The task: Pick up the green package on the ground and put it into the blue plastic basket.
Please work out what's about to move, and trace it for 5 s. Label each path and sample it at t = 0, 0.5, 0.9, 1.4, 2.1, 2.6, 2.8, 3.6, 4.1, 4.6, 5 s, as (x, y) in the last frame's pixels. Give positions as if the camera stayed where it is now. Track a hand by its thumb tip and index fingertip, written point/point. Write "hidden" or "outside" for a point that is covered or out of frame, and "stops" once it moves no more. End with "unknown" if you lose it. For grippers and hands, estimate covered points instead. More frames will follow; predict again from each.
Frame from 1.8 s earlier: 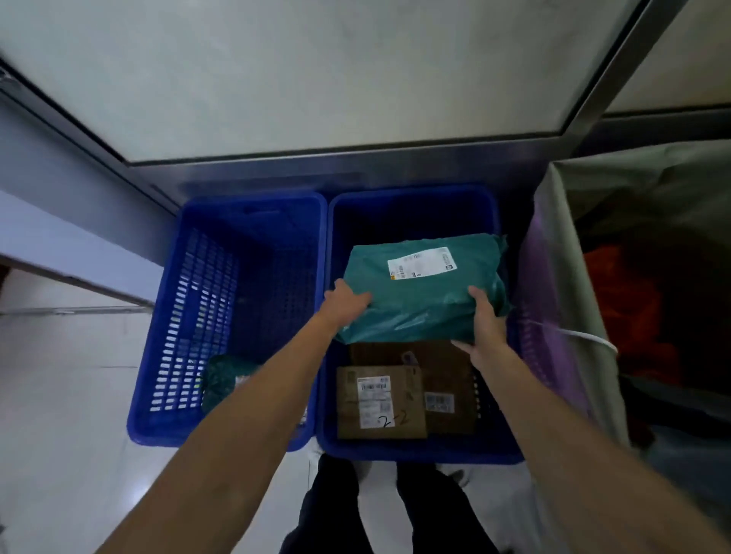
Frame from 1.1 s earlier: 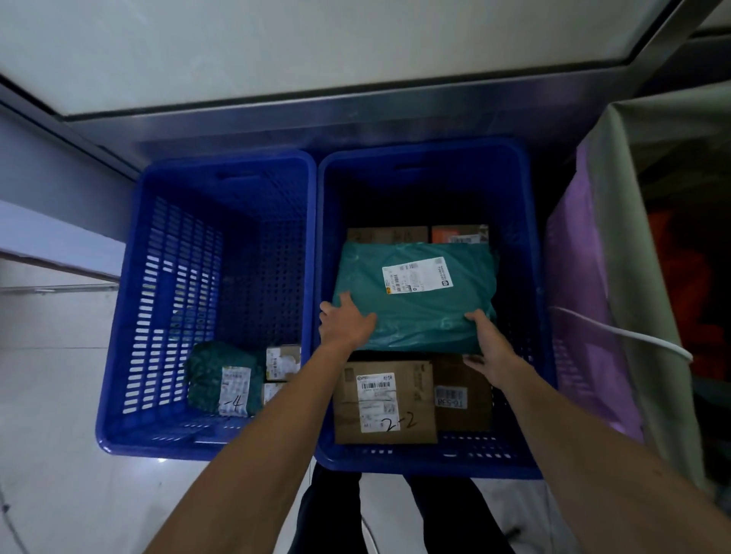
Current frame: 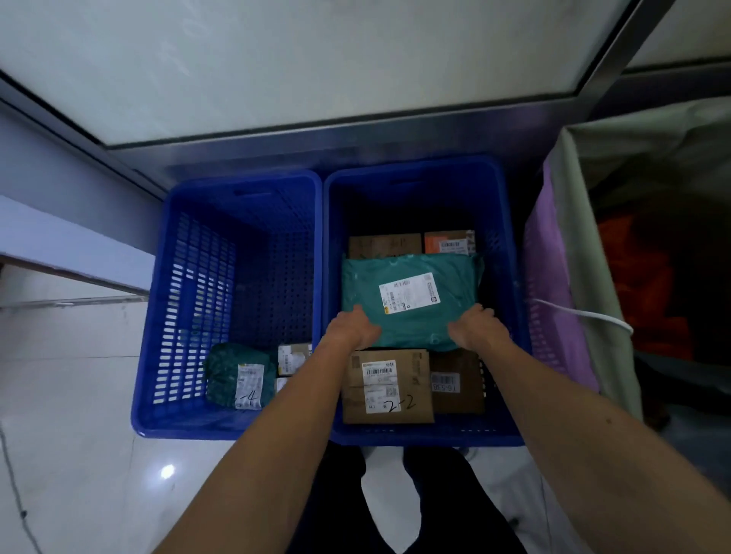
small dark green package: hidden hidden (184, 349) (184, 349) (184, 349) (184, 349) (184, 349) (196, 339) (205, 341) (175, 332) (100, 322)
left hand: (380, 329)/(365, 320) (327, 323)/(305, 295) (194, 377)/(180, 343) outside outside (21, 370)/(38, 352) (53, 358)/(66, 341) (180, 343)/(184, 334) (188, 335)/(190, 337) (156, 325)/(156, 327) (74, 316)/(81, 317)
right hand: (451, 322)/(478, 308) (397, 313)/(413, 304) (286, 355)/(307, 366) (86, 447)/(119, 446) (53, 389)/(79, 387) (73, 364)/(93, 360) (84, 353)/(87, 362) (206, 353)/(222, 356) (218, 344)/(225, 350) (189, 332)/(204, 340) (117, 317)/(140, 325)

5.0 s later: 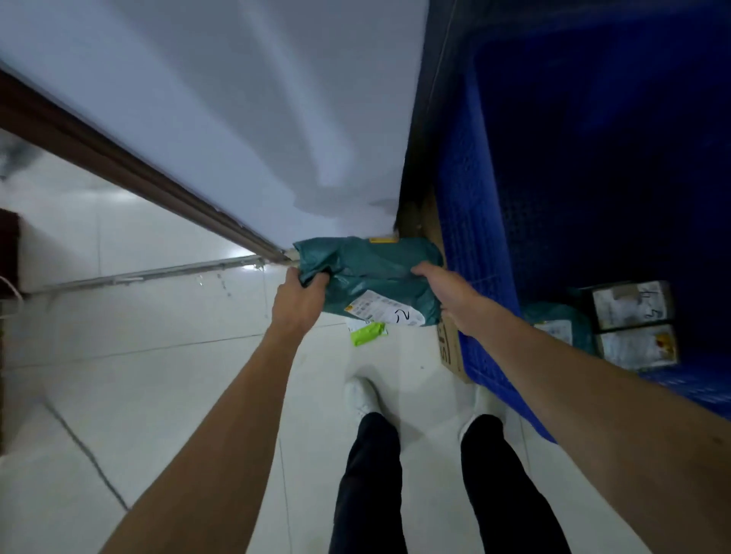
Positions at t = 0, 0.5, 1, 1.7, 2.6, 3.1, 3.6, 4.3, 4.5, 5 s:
small dark green package: (369, 279) (481, 230) outside outside (588, 245) (535, 274) (522, 287) (565, 287) stops
left hand: (324, 274)/(311, 277) (405, 217)/(366, 235) outside/(648, 148) outside/(652, 130) (574, 228)/(514, 229) (525, 272)/(474, 253) (512, 291)/(469, 268) (633, 254)/(603, 279) (663, 215)/(631, 238) (437, 292)/(408, 293)
right hand: (409, 266)/(416, 278) (613, 216)/(585, 219) outside outside (659, 229)/(645, 246) (582, 272)/(579, 249) (565, 284)/(558, 264) (673, 241)/(678, 233) (696, 223)/(696, 206) (574, 280)/(572, 291)

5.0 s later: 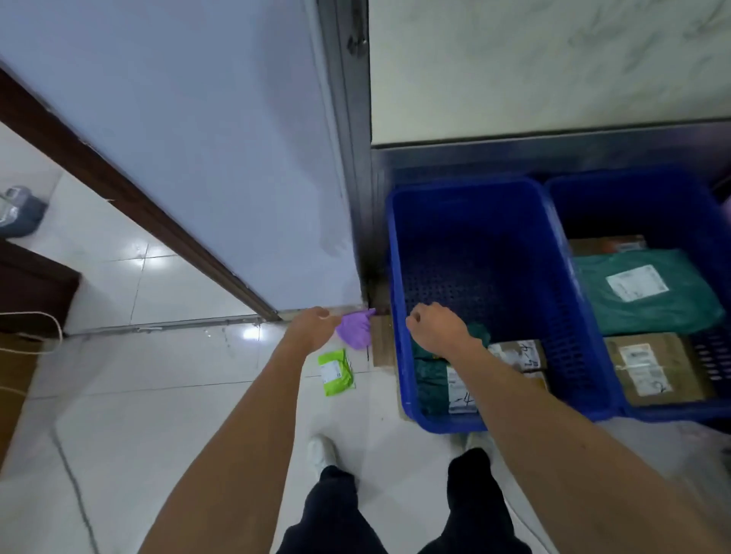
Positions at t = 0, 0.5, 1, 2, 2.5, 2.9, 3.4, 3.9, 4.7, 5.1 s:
lime green package: (335, 372) (335, 372) (335, 372) (333, 358) (325, 334) (335, 316) (403, 300) (547, 289) (487, 346) (462, 379)
left hand: (340, 318)/(330, 321) (290, 367)/(288, 367) (311, 380)/(307, 378) (323, 365)/(325, 364) (317, 347)/(315, 342) (322, 336)/(316, 324) (399, 302)/(385, 298) (514, 295)/(511, 318) (452, 343)/(462, 343) (433, 373)/(437, 380)
right hand: (410, 316)/(418, 325) (345, 364)/(346, 376) (343, 379)/(348, 384) (344, 366)/(344, 364) (346, 344)/(339, 337) (362, 342)/(350, 325) (392, 348)/(404, 302) (578, 287)/(564, 290) (522, 349)/(513, 348) (484, 376)/(485, 375)

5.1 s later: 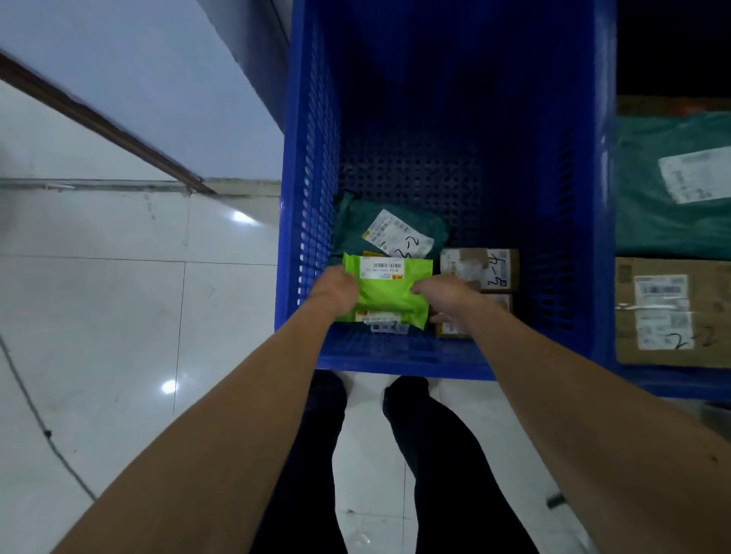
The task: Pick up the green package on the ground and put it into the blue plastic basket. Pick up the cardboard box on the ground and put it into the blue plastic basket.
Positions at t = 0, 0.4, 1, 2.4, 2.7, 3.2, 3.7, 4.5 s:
lime green package: (386, 290) (382, 305) stops
cardboard box with yellow sticker: (331, 236) (331, 236) (331, 236) (331, 236) (331, 236) (331, 236) (326, 236) (128, 223)
left hand: (346, 277)/(353, 287) (356, 274)/(343, 288) (327, 251)/(331, 269) (98, 175)/(115, 203) (182, 190)/(197, 203) (296, 206)/(300, 202) (312, 212)/(317, 202) (45, 121)/(47, 141)
right hand: (415, 289)/(421, 288) (414, 310)/(410, 315) (430, 308)/(435, 315) (136, 255)/(128, 275) (229, 249)/(233, 265) (304, 262)/(304, 265) (319, 252)/(320, 263) (142, 238)/(156, 254)

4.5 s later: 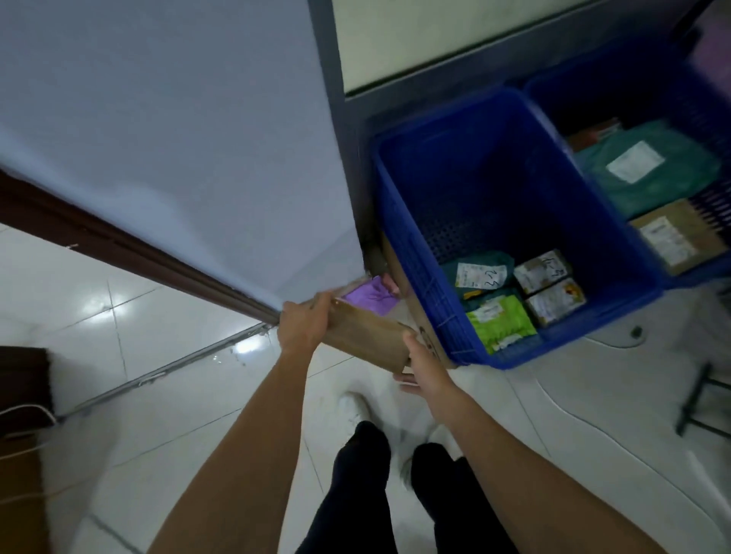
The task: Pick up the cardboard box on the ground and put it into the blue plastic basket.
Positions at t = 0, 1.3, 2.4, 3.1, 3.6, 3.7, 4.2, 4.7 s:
cardboard box with yellow sticker: (365, 335) (503, 218) (467, 206) (447, 253) (451, 244) (455, 240) (453, 246) (453, 246)
left hand: (328, 290)/(300, 308) (450, 212)/(440, 224) (450, 213)/(438, 225) (445, 265)/(426, 257) (457, 251)/(440, 245) (459, 243)/(446, 234) (518, 168)/(486, 151) (470, 203)/(429, 200)
right hand: (407, 330)/(401, 341) (568, 216)/(560, 209) (497, 200)/(500, 192) (471, 260)/(472, 238) (475, 241)/(476, 232) (481, 235)/(482, 225) (550, 169)/(549, 157) (496, 203)/(498, 198)

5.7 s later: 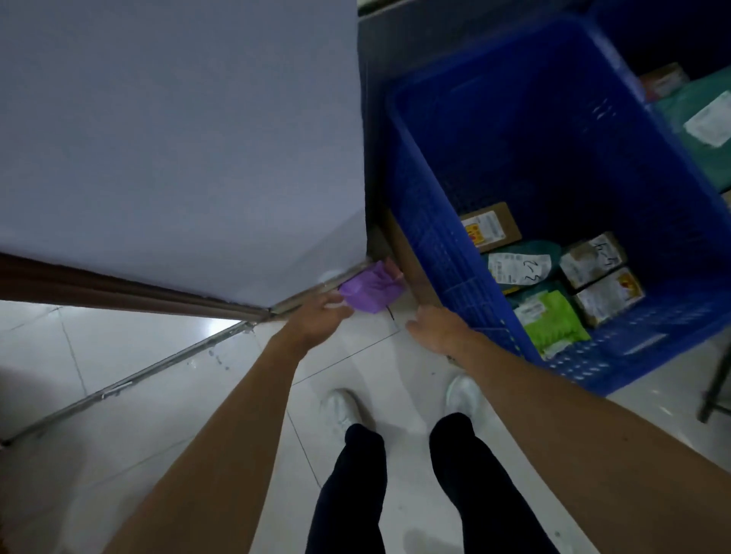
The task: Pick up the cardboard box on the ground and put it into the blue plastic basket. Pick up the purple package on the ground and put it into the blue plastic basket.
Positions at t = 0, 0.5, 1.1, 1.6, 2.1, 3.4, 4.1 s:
purple package: (371, 288) (371, 288) (367, 297) (364, 298) (382, 306) (589, 217) outside
left hand: (353, 310)/(347, 299) (362, 318)/(361, 315) (356, 308)/(356, 306) (336, 305)/(339, 309) (336, 302)/(345, 311) (471, 230)/(496, 225) outside
right hand: (409, 321)/(416, 328) (389, 307)/(393, 310) (378, 303)/(388, 300) (389, 304)/(390, 308) (416, 330)/(413, 336) (721, 292)/(687, 259) outside

